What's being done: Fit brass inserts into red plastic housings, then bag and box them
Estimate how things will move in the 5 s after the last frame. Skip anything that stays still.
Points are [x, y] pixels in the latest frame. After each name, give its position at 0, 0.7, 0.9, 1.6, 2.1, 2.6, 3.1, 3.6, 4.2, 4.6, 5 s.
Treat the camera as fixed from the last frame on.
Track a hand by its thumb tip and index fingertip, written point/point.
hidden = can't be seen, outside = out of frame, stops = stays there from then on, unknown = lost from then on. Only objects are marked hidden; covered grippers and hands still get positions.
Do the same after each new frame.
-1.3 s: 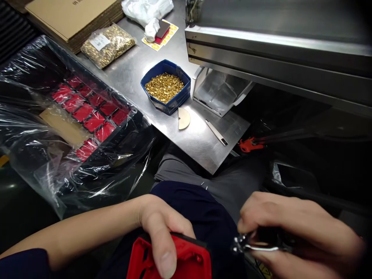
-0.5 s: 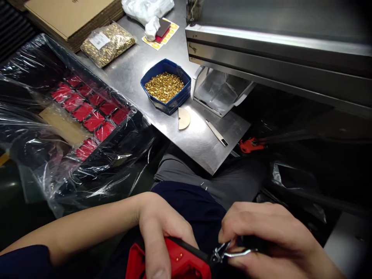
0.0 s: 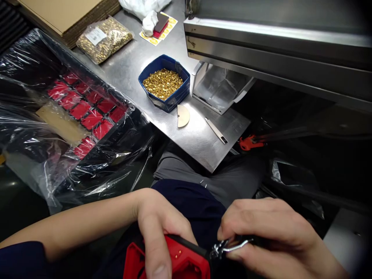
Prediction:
red and black plastic housing: [171, 263] [190, 227] [193, 234] [186, 232] [188, 237] [188, 239] [189, 240] [191, 238] [193, 220] [194, 222] [196, 225]
metal nail clipper: [230, 248] [251, 199] [240, 200] [228, 160] [199, 206] [196, 206] [197, 207] [220, 208] [198, 213] [196, 215] [198, 216]
left hand: outside/[169, 277] [165, 220]/[224, 196] [175, 238]/[217, 213] [169, 225]/[212, 209] [178, 242]/[204, 227] [186, 231]/[204, 234] [188, 232]/[207, 234] [186, 229]/[209, 228] [190, 254]/[205, 198] [191, 274]/[208, 201] [196, 266]/[211, 202]
right hand: [230, 256]/[221, 252] [253, 202]/[246, 190] [241, 207]/[238, 197] [224, 162]/[225, 157] [211, 225]/[200, 206] [215, 230]/[202, 204] [214, 263]/[207, 206] [225, 221]/[219, 207] [204, 229]/[199, 213] [202, 230]/[199, 213] [207, 229]/[200, 216]

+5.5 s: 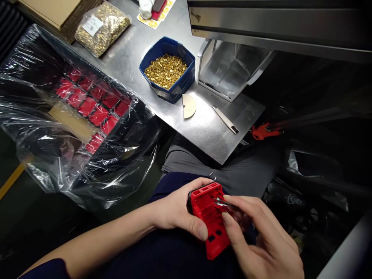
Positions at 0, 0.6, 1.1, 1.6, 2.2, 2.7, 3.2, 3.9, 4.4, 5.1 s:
red and black plastic housing: [211, 217] [205, 212] [207, 211] [206, 204] [193, 185] [176, 180] [179, 166] [190, 174] [194, 176] [198, 171]
metal nail clipper: [224, 204] [199, 221] [197, 221] [265, 183] [235, 156] [214, 130] [219, 139] [223, 145] [223, 140] [219, 133]
left hand: [210, 243]/[219, 191] outside/[212, 191] outside/[211, 190] [196, 210]/[208, 176] [179, 163]/[208, 171] [166, 154]/[202, 162] [163, 147]/[192, 152] [167, 159]/[202, 159] [171, 163]/[206, 164] [212, 203]/[193, 140]
right hand: [231, 216]/[226, 202] [205, 234]/[202, 214] [204, 232]/[199, 216] [266, 191]/[268, 180] [231, 157]/[235, 154] [213, 130]/[214, 130] [217, 137]/[221, 133] [221, 147]/[223, 144] [221, 141]/[223, 138] [216, 135]/[219, 131]

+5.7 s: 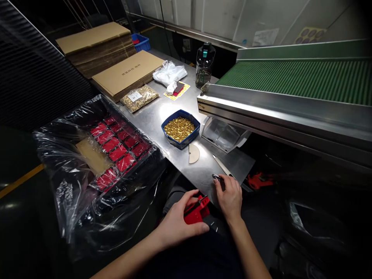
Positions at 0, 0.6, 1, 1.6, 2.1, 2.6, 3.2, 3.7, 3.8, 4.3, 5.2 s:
red and black plastic housing: [196, 211] [190, 202] [187, 201] [195, 210] [204, 210] [220, 194] [207, 240] [201, 248] [201, 246] [201, 251] [203, 258]
cream half-round pad: [194, 154] [194, 154] [193, 149] [215, 206] [229, 211] [242, 226] [251, 269] [216, 278] [214, 270] [212, 270] [206, 277]
left hand: [209, 231]/[199, 192] [176, 186]/[199, 191] [192, 217]/[181, 178] [192, 207]/[197, 191] [187, 193]/[200, 194] [200, 192]/[222, 194] [202, 210]/[215, 206] [203, 208]/[214, 224] [203, 207]/[214, 226] [207, 211]/[216, 231] [212, 220]/[219, 244]
right hand: [216, 180]/[219, 176] [223, 169]/[223, 165] [188, 153]/[194, 153] [209, 204]/[208, 194] [220, 213]/[218, 197] [216, 215]/[213, 206] [245, 267]/[242, 254] outside/[210, 271] outside/[210, 263] outside/[207, 263] outside

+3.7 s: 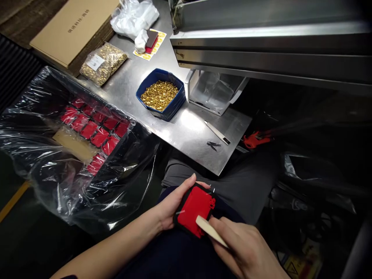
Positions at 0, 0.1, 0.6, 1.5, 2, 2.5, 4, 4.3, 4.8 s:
red and black plastic housing: [195, 210] [195, 209] [196, 212] [198, 217] [201, 219] [197, 220] [195, 213] stops
cream half-round pad: [212, 231] [209, 224] [207, 225] [202, 232] [202, 236] [210, 238] [206, 220] [210, 217] [202, 225]
left hand: [194, 175]/[208, 187] [196, 174]/[208, 189] [199, 177]/[211, 193] [206, 184]/[213, 203] [210, 187]/[215, 206] [202, 183]/[210, 204] [200, 181]/[211, 198] [199, 181]/[209, 197] [199, 184]/[209, 195]
right hand: [215, 239]/[205, 227] [214, 232]/[205, 221] [212, 236]/[202, 221] [211, 247]/[202, 235] [212, 249]/[203, 239] [214, 239]/[204, 225] [211, 235]/[205, 228] [211, 230]/[206, 224] [209, 235]/[205, 232]

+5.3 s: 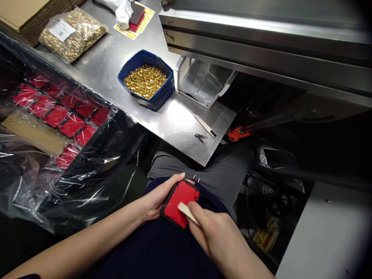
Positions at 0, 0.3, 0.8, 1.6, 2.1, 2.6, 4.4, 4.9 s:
red and black plastic housing: [181, 203] [181, 203] [182, 204] [183, 202] [184, 202] [177, 198] [155, 176] [153, 173]
cream half-round pad: [189, 213] [186, 210] [196, 212] [193, 205] [198, 216] [202, 191] [178, 120] [178, 120]
orange air blow gun: [238, 134] [238, 134] [238, 134] [238, 134] [238, 134] [238, 134] [235, 194] [184, 186]
left hand: [184, 173]/[193, 185] [185, 173]/[194, 185] [188, 173]/[194, 187] [188, 173]/[195, 187] [187, 172]/[196, 188] [183, 166]/[192, 179] [147, 161]/[162, 161] [146, 158]/[158, 157]
right hand: [193, 216]/[188, 212] [191, 218]/[188, 216] [196, 214]/[195, 217] [196, 216]/[193, 215] [195, 218]/[192, 220] [201, 195]/[199, 195] [237, 194]/[243, 198] [197, 187]/[197, 189]

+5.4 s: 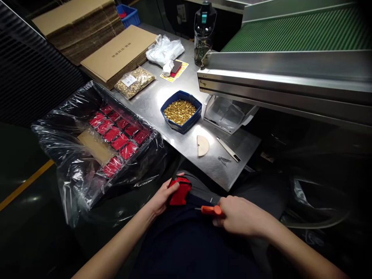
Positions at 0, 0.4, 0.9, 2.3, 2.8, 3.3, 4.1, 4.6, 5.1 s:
red and black plastic housing: [180, 191] [182, 193] [171, 195] [193, 150] [200, 152] [197, 147] stops
orange air blow gun: [213, 210] [211, 200] [266, 205] [269, 159] stops
small clear plastic bag: hidden hidden hidden hidden [217, 111] [221, 126] [233, 170] [273, 187] [255, 190]
left hand: [180, 184]/[183, 174] [186, 212]/[189, 179] [177, 182]/[181, 177] [191, 135]/[189, 137] [194, 137]/[196, 136] [200, 146]/[204, 138] [239, 150]/[232, 151] [266, 183]/[260, 175] [244, 180]/[247, 177]
right hand: [219, 214]/[223, 215] [216, 204]/[221, 201] [272, 210]/[257, 194] [225, 141]/[222, 140] [208, 108]/[212, 105] unknown

